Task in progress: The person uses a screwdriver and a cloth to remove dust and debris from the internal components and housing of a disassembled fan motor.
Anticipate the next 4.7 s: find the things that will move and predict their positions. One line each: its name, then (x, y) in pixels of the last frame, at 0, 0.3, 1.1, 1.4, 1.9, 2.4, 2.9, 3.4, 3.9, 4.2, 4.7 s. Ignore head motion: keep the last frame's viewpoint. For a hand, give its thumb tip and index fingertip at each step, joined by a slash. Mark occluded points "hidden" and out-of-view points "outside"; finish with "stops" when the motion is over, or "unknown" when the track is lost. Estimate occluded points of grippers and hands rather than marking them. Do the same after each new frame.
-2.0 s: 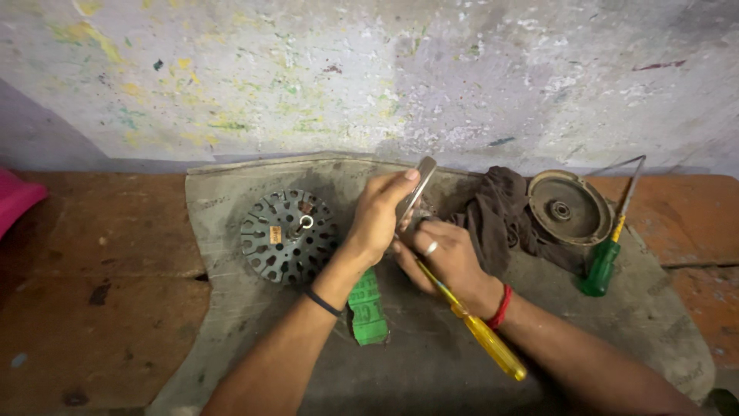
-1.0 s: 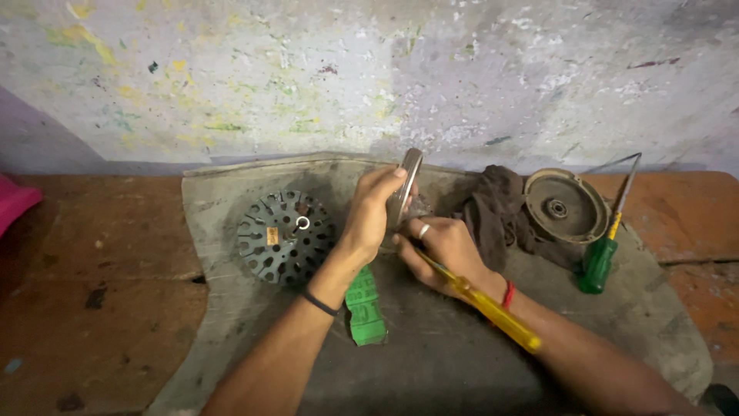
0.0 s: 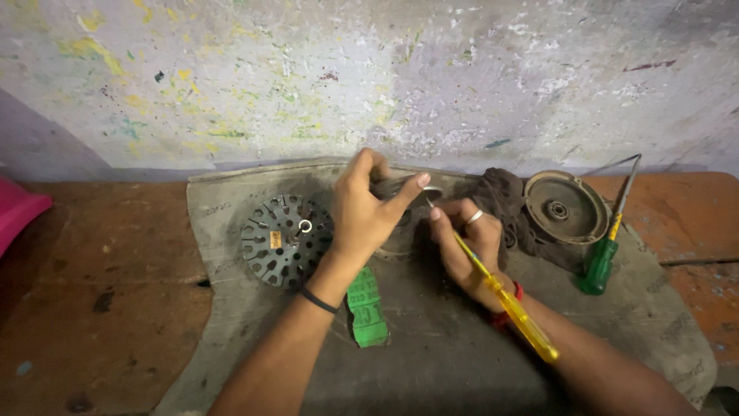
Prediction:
metal rotor ring: (406, 194) (412, 197) (415, 191) (420, 193) stops
yellow-handled screwdriver: (494, 284) (498, 280) (501, 270) (505, 269) (504, 278) (490, 283) (498, 286) (492, 282) (483, 295) stops
left hand: (426, 176)/(386, 177) (412, 177)/(419, 185) (412, 174)/(418, 183) (414, 175)/(412, 216) (417, 180)/(415, 221) (413, 180)/(414, 220) (414, 179)/(418, 217) (414, 179)/(414, 219) (411, 177)/(415, 213) stops
right hand: (436, 210)/(437, 216) (443, 208)/(442, 212) (436, 210)/(438, 219) (445, 204)/(443, 213) (441, 209)/(442, 224) (435, 212)/(444, 225) (428, 220)/(435, 230) (437, 209)/(442, 220) (415, 232)/(424, 237) stops

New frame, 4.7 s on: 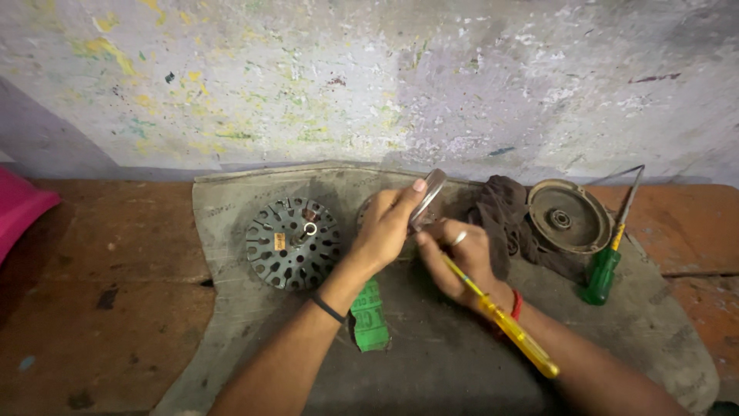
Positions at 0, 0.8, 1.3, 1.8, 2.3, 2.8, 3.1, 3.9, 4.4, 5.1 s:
yellow-handled screwdriver: (484, 300) (485, 295) (484, 292) (489, 293) (487, 289) (489, 290) (491, 291) (510, 278) (485, 303) (480, 306)
left hand: (419, 183)/(419, 219) (420, 186)/(418, 223) (422, 195)/(423, 220) (418, 183)/(424, 208) (414, 184)/(416, 200) (408, 173)/(423, 200) (419, 181)/(426, 207) (422, 186)/(430, 212) (425, 181)/(430, 193) (418, 185)/(427, 194)
right hand: (422, 237)/(429, 242) (437, 222)/(441, 231) (433, 224)/(437, 228) (431, 224)/(437, 230) (436, 217)/(441, 222) (435, 220)/(440, 224) (439, 220)/(440, 223) (458, 202)/(457, 218) (426, 234)/(431, 243) (422, 238)/(432, 248)

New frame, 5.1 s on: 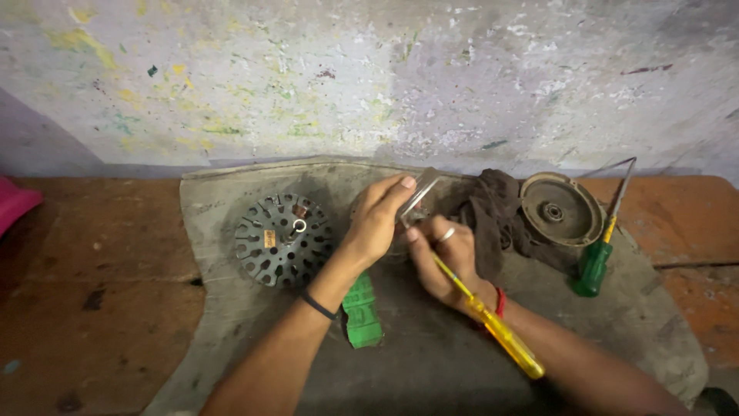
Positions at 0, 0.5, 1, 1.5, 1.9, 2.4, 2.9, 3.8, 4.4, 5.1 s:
yellow-handled screwdriver: (472, 300) (466, 308) (471, 302) (486, 295) (472, 301) (465, 304) (468, 304) (469, 303) (469, 301) (453, 310)
left hand: (409, 180)/(418, 189) (410, 178)/(422, 184) (410, 181)/(416, 196) (414, 179)/(422, 197) (409, 178)/(419, 197) (407, 177)/(412, 203) (407, 176)/(413, 201) (404, 176)/(411, 202) (403, 171)/(411, 197) (400, 173)/(409, 195)
right hand: (413, 233)/(424, 243) (406, 236)/(420, 248) (416, 225)/(426, 238) (424, 222)/(431, 236) (411, 230)/(425, 242) (402, 241)/(419, 250) (399, 244)/(416, 252) (404, 241)/(410, 246) (398, 240)/(410, 245) (394, 245)/(414, 252)

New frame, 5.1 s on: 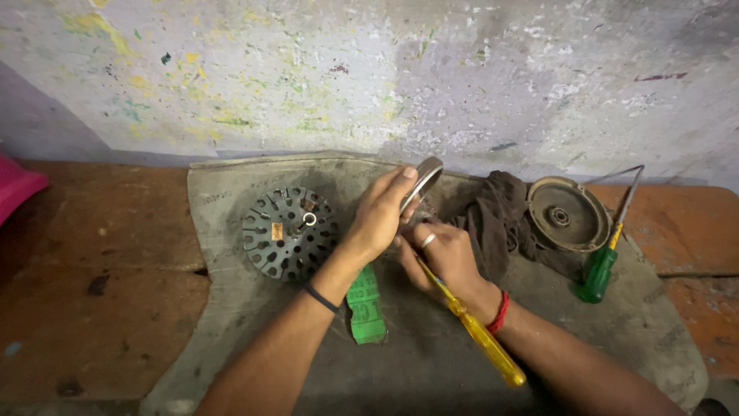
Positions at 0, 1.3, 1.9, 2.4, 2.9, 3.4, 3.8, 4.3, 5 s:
metal rotor ring: (418, 190) (420, 188) (438, 184) (415, 193) (419, 195) (427, 197) (427, 197) (430, 195) (434, 198)
yellow-handled screwdriver: (458, 310) (464, 302) (486, 283) (487, 283) (491, 280) (495, 277) (509, 272) (515, 273) (514, 282)
left hand: (411, 171)/(418, 193) (409, 182)/(422, 192) (417, 180)/(428, 183) (397, 166)/(406, 184) (401, 170)/(400, 203) (416, 178)/(415, 212) (416, 178)/(416, 215) (420, 180)/(420, 218) (423, 183)/(422, 222)
right hand: (401, 243)/(422, 250) (403, 239)/(415, 242) (434, 209)/(442, 217) (435, 210)/(440, 217) (441, 206)/(444, 213) (448, 204)/(449, 212) (454, 198)/(456, 212) (457, 200)/(459, 212) (458, 205)/(460, 218)

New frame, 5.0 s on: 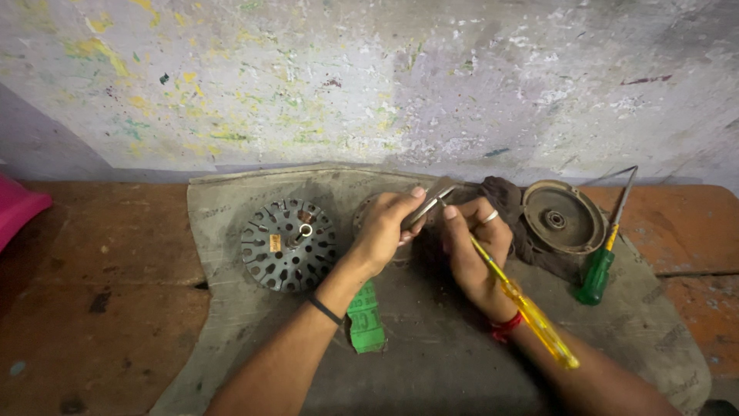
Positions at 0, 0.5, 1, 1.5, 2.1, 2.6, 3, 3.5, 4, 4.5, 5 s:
yellow-handled screwdriver: (509, 285) (514, 286) (509, 301) (540, 274) (549, 258) (506, 306) (485, 315) (491, 305) (485, 311) (481, 315) (487, 308)
left hand: (417, 190)/(416, 228) (418, 192)/(416, 229) (421, 193)/(424, 225) (424, 195)/(422, 234) (426, 196)/(424, 234) (424, 193)/(429, 224) (418, 185)/(431, 220) (421, 187)/(441, 213) (417, 183)/(443, 183) stops
right hand: (451, 211)/(454, 223) (447, 212)/(453, 230) (433, 228)/(441, 243) (469, 201)/(471, 221) (477, 193)/(479, 216) (432, 234)/(437, 245) (417, 242)/(426, 247) (433, 224)/(440, 233) (422, 236)/(432, 243) (421, 240)/(426, 240) (429, 231)/(435, 233)

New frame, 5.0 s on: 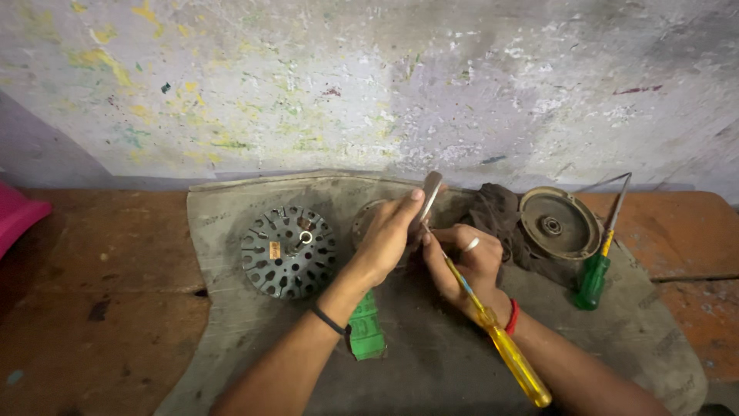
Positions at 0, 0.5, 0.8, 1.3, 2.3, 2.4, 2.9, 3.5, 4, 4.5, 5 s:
yellow-handled screwdriver: (485, 313) (488, 319) (490, 323) (492, 311) (489, 318) (491, 313) (485, 320) (487, 319) (481, 303) (493, 301) (488, 300)
left hand: (417, 193)/(442, 192) (422, 194)/(445, 194) (422, 194)/(446, 192) (423, 193)/(443, 202) (418, 194)/(442, 194) (418, 190)/(443, 190) (418, 192)/(443, 191) (418, 192)/(443, 193) (411, 204)/(433, 214) (411, 189)/(416, 221) (417, 194)/(427, 216)
right hand: (428, 237)/(433, 240) (426, 238)/(434, 242) (427, 243)/(432, 244) (430, 232)/(442, 237) (417, 247)/(431, 254) (422, 239)/(428, 242) (418, 250)/(428, 255) (417, 249)/(428, 254) (425, 229)/(434, 239) (432, 228)/(439, 234) (425, 238)/(429, 232)

